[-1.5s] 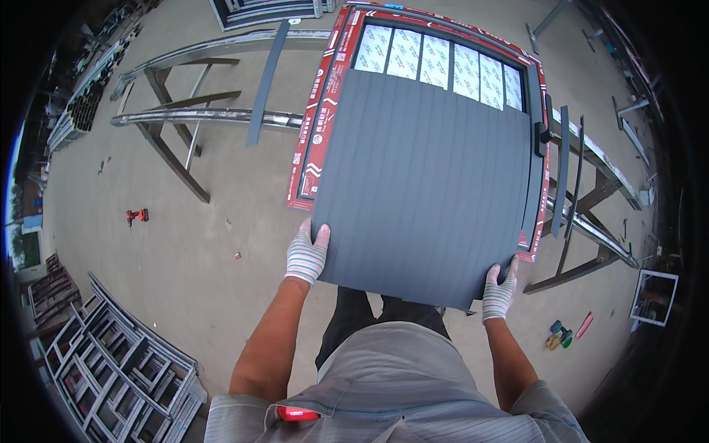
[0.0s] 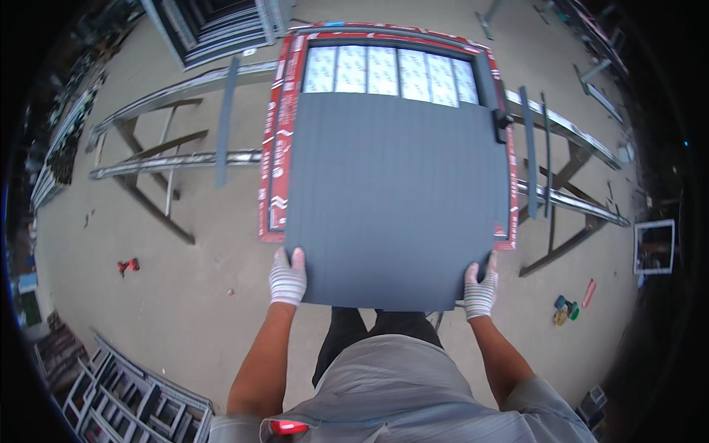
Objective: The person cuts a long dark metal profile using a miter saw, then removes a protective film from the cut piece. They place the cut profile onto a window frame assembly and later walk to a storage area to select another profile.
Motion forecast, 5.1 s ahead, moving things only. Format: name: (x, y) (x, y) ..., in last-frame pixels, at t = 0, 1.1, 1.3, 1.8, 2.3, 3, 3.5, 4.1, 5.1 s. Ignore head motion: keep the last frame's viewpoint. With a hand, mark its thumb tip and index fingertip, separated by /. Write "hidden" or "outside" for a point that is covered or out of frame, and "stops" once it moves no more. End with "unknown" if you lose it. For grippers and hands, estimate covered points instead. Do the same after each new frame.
dark gray slatted panel: (393, 199) (370, 203) (364, 200) (362, 194) (275, 214) hidden hidden hidden hidden
left hand: (297, 251)/(281, 248) (290, 265)/(281, 265) (281, 262)/(275, 261) (255, 309)/(259, 309) (195, 350)/(204, 349) (169, 337)/(176, 335) (87, 298)/(91, 299) unknown
right hand: (474, 267)/(496, 252) (472, 252)/(488, 230) (478, 250)/(493, 230) (469, 224)/(475, 216) (211, 237)/(222, 243) (106, 252)/(109, 253) (174, 229)/(178, 227) (87, 183)/(91, 184) (105, 143)/(107, 145)

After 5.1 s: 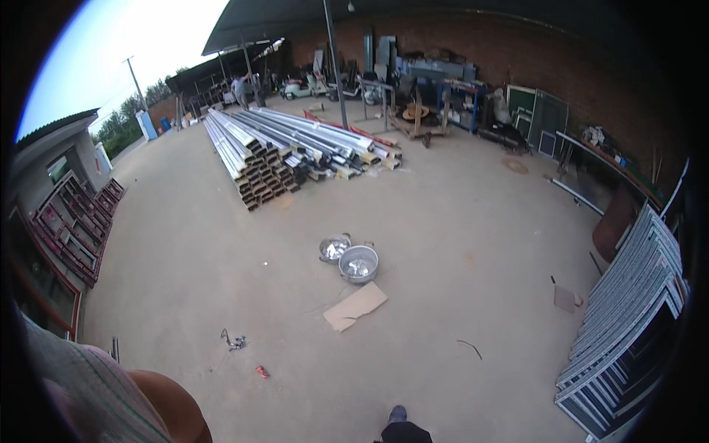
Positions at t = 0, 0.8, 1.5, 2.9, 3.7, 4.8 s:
left hand: outside/(206, 429) (374, 83)/(371, 79) (376, 250)/(375, 260) (351, 165)/(352, 170) (337, 141)/(337, 144) (328, 134)/(329, 137)
right hand: outside (475, 340)/(477, 346) (469, 199)/(468, 204) (395, 137)/(395, 140) (395, 146)/(395, 148) (357, 144)/(358, 146)

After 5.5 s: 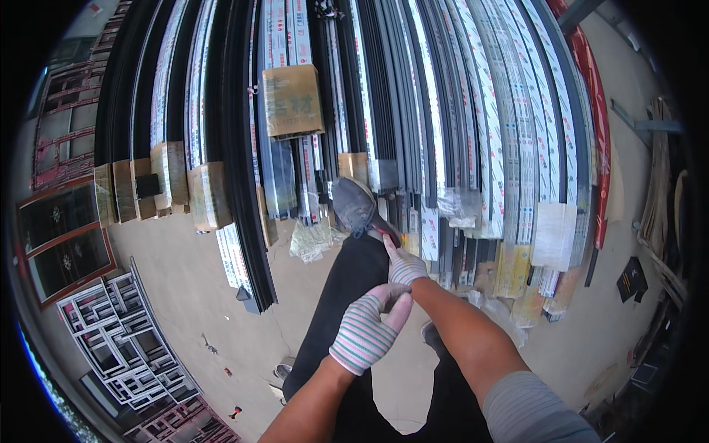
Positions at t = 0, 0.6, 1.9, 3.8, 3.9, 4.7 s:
left hand: (407, 300)/(406, 290) (420, 309)/(415, 297) (423, 321)/(413, 305) (200, 242)/(204, 238) (193, 235)/(196, 231) (200, 198)/(193, 192)
right hand: (394, 263)/(388, 236) (384, 237)/(392, 239) (386, 245)/(392, 248) (316, 316)/(326, 320) (298, 310)/(309, 314) (345, 301)/(355, 304)

